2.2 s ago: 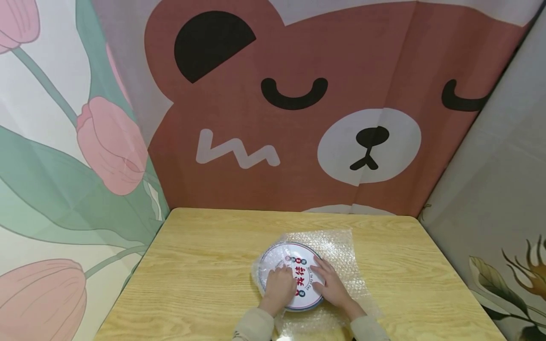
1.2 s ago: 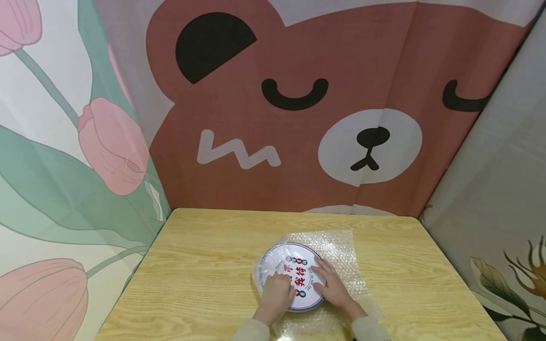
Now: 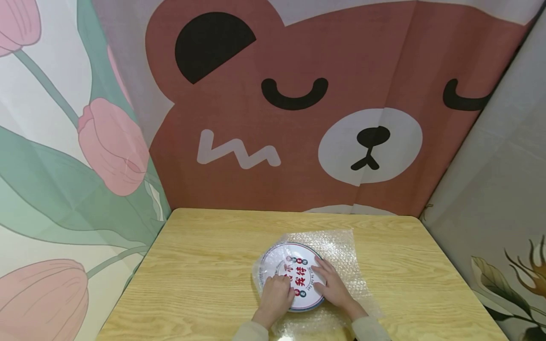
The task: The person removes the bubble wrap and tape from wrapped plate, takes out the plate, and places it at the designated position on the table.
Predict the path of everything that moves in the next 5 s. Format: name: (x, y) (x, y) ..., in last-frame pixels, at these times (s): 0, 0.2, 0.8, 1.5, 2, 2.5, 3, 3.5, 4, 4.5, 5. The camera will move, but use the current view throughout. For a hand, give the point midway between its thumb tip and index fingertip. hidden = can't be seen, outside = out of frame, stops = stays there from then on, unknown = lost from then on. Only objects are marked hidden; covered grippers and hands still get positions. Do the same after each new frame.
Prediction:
left hand: (292, 289) (292, 289) (292, 291) (291, 292) (290, 294) (288, 295) (288, 296) (287, 297) (285, 296) (284, 297) (281, 298)

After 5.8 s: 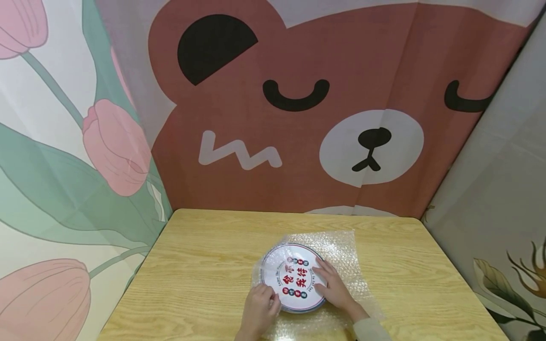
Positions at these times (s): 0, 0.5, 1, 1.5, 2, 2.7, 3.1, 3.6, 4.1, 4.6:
left hand: (278, 300) (275, 302) (273, 305) (273, 306) (265, 306) (256, 307) (253, 307) (245, 313) (240, 317) (239, 319)

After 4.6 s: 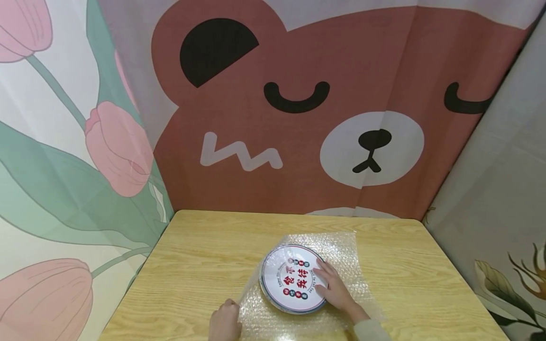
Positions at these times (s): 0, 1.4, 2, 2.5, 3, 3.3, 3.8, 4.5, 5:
left hand: (239, 320) (250, 302) (252, 297) (255, 293) (257, 290) (258, 288) (260, 287) stops

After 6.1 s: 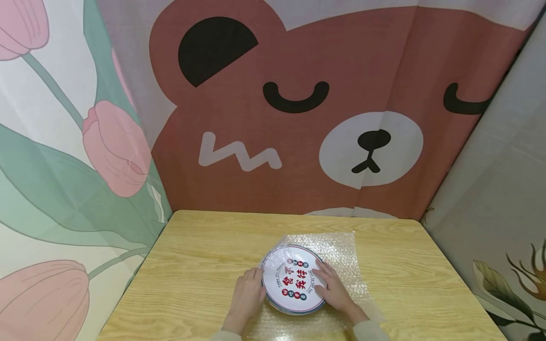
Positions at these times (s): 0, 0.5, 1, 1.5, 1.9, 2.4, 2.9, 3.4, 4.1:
left hand: (267, 279) (272, 279) (275, 280) (276, 281) (279, 284) (282, 282) (284, 282) (286, 279) (287, 278)

